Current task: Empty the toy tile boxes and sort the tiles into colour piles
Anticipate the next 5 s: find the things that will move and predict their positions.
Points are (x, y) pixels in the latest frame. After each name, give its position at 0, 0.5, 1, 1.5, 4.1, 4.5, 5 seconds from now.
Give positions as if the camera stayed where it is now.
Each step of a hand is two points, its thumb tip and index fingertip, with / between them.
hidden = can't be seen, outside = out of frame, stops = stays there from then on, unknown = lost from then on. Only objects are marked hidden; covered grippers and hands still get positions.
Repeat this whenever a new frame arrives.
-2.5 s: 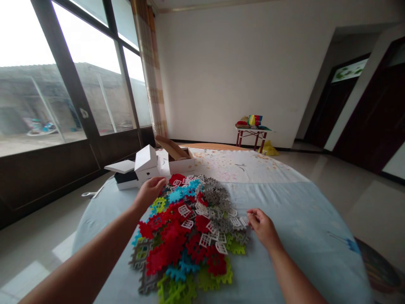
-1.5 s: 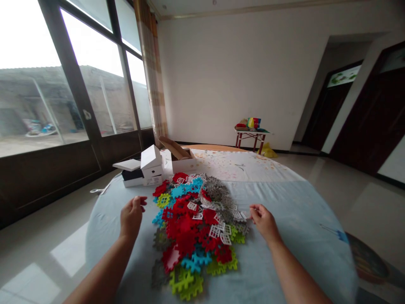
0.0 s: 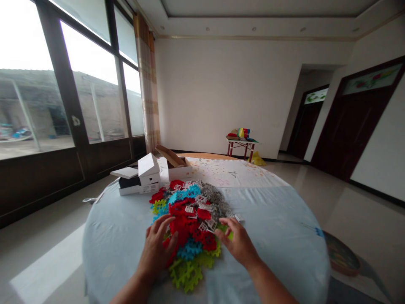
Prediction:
left hand: (174, 234)/(175, 221) (145, 224)/(150, 222) (144, 224)/(149, 222) (143, 224)/(149, 223) (142, 192)/(142, 194) (149, 198)/(148, 199) (166, 198)/(165, 198)
right hand: (218, 234)/(219, 223) (237, 224)/(236, 229) (237, 224)/(235, 230) (236, 224)/(234, 230) (232, 225)/(231, 232) (237, 219)/(235, 224) (238, 203)/(237, 208)

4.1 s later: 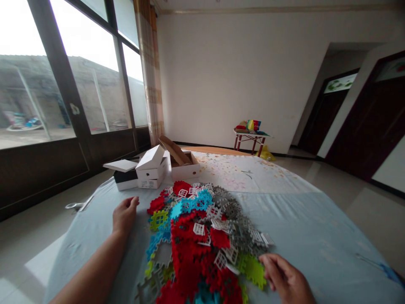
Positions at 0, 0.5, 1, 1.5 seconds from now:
pile of colourful toy tiles: (199, 245) (199, 245) (203, 247) (217, 248)
left hand: (138, 198)/(138, 199) (145, 209)/(145, 208) (168, 209)/(167, 206) (186, 201)/(185, 202)
right hand: (265, 261)/(260, 265) (276, 256)/(267, 257) (268, 223)/(264, 226) (268, 226)/(262, 227)

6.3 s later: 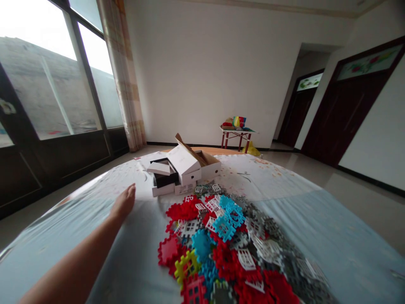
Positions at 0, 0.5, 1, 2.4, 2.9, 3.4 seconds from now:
pile of colourful toy tiles: (231, 252) (231, 252) (236, 257) (213, 250) (219, 258) (201, 259)
left hand: (134, 188)/(136, 186) (89, 221)/(85, 215) (157, 241)/(156, 230) unknown

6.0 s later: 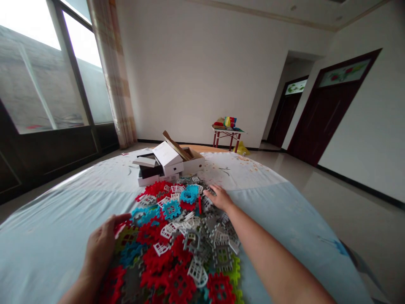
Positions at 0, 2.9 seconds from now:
pile of colourful toy tiles: (174, 241) (174, 280)
left hand: (116, 216)/(129, 218) (107, 225)/(112, 219)
right hand: (205, 192)/(208, 187) (192, 251)/(178, 244)

